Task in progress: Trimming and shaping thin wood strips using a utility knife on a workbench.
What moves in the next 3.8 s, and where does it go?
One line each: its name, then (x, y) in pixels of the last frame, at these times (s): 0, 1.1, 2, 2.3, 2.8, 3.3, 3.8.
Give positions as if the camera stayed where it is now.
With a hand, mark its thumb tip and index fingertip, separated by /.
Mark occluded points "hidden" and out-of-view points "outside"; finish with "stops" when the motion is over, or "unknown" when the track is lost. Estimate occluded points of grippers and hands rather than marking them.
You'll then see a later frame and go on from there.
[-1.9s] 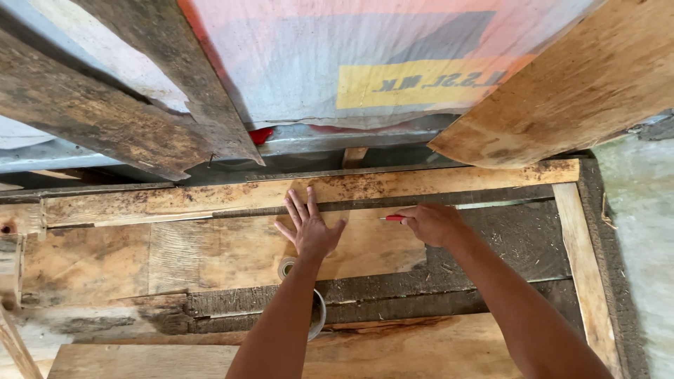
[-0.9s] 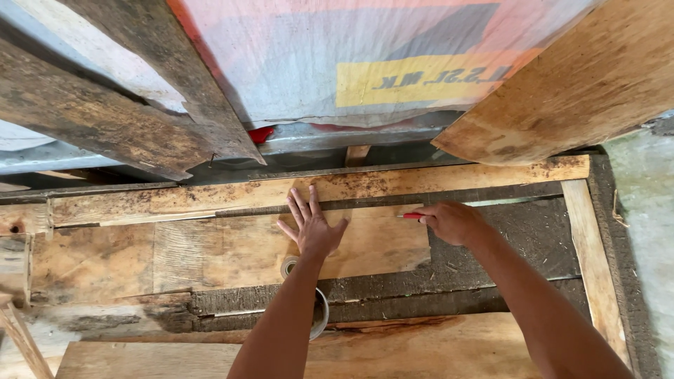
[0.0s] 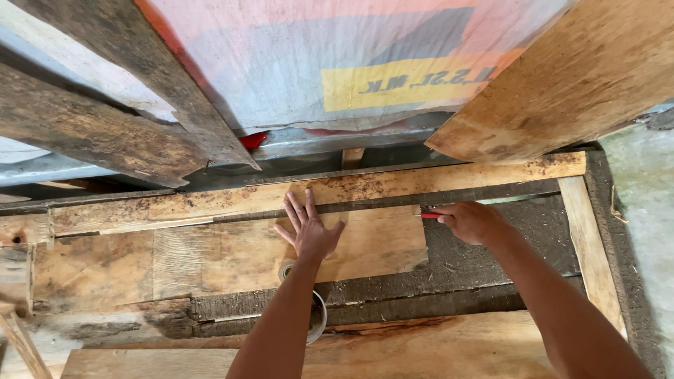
red utility knife: (433, 216) (420, 266) (420, 266) (420, 266) (420, 266) (420, 266) (405, 262)
left hand: (346, 222)/(306, 189) (343, 233)/(304, 191) (342, 230)/(304, 193) (341, 234)/(304, 192) (339, 238)/(309, 195) (330, 239)/(307, 196) (229, 258)/(203, 238)
right hand: (440, 216)/(433, 212) (376, 229)/(378, 218) (351, 229)/(357, 223) (351, 228)/(356, 223) (364, 228)/(366, 216) (366, 227)/(366, 215) (410, 264)/(426, 242)

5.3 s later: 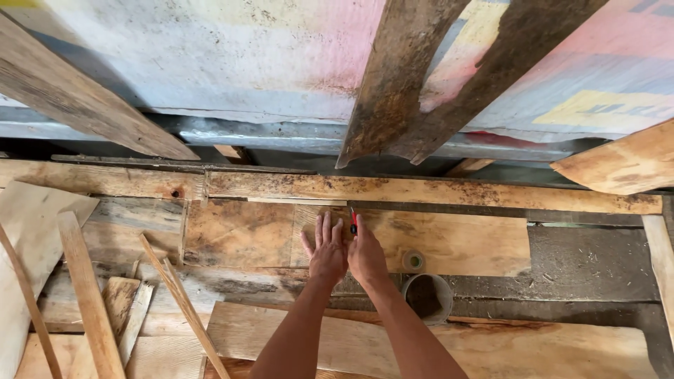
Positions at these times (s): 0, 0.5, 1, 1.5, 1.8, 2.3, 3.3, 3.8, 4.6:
red utility knife: (354, 224) (351, 224) (349, 224) (347, 223) (351, 226) (360, 264) (364, 270) stops
right hand: (354, 240)/(361, 214) (350, 241)/(360, 213) (349, 240)/(358, 214) (346, 240)/(356, 216) (347, 257)/(355, 222) (365, 255)/(372, 244) (366, 220)/(367, 217) (365, 217)/(366, 216) (370, 217)/(361, 209)

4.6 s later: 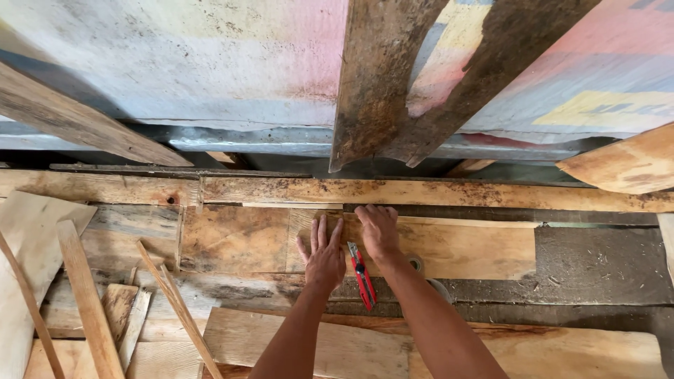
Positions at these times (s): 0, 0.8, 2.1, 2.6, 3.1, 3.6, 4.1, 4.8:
red utility knife: (361, 275) (361, 275) (361, 275) (361, 275) (361, 275) (360, 272) (364, 242) (354, 227)
long thin pale wood strip: (440, 221) (444, 226) (457, 221) (506, 250) (451, 259) stops
right hand: (367, 222)/(358, 214) (402, 231)/(408, 223) (439, 223)/(440, 221) (482, 241)/(480, 236) (438, 248)/(434, 240) (353, 281)/(369, 264) (363, 253)/(373, 248) (354, 240)/(359, 221)

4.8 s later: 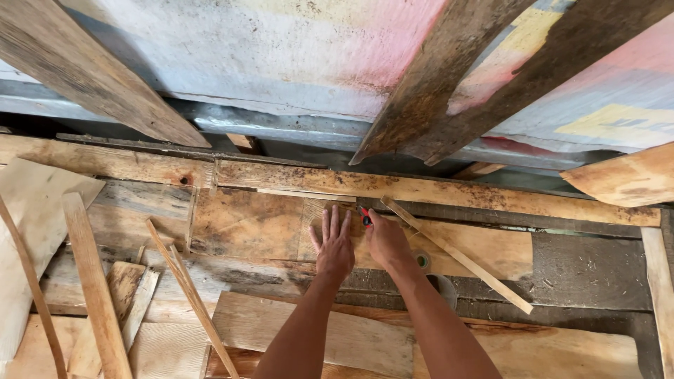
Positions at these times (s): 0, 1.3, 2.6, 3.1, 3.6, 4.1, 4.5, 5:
red utility knife: (366, 217) (381, 206) (378, 212) (378, 212) (378, 212) (377, 212) (375, 211) (372, 210)
right hand: (369, 228)/(373, 211) (383, 217)/(383, 199) (389, 217)/(380, 205) (389, 217)/(381, 206) (392, 218)/(381, 205) (391, 217)/(380, 204) (392, 215)/(377, 203) (398, 215)/(376, 203)

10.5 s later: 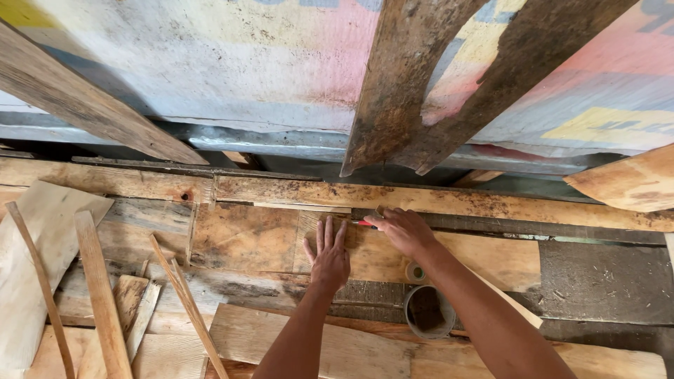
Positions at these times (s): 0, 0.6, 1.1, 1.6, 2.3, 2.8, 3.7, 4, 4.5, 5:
red utility knife: (368, 223) (368, 223) (379, 216) (350, 216) (352, 212) (370, 215) (409, 241) (416, 256) (433, 309) outside
long thin pale wood strip: (491, 285) (491, 285) (491, 285) (491, 285) (491, 285) (491, 285) (517, 303) outside outside outside
left hand: (342, 250)/(343, 220) (342, 251)/(343, 222) (343, 250)/(344, 221) (336, 253)/(338, 222) (337, 252)/(339, 223) (339, 251)/(340, 223) (343, 249)/(343, 222) (341, 252)/(340, 228) (349, 320)/(352, 311) outside
right hand: (392, 227)/(368, 216) (391, 225)/(367, 215) (381, 229)/(379, 208) (354, 227)/(361, 220) (352, 226)/(359, 220) (365, 224)/(370, 224) (414, 255)/(419, 244) (420, 270)/(427, 258) (436, 330)/(443, 314) outside

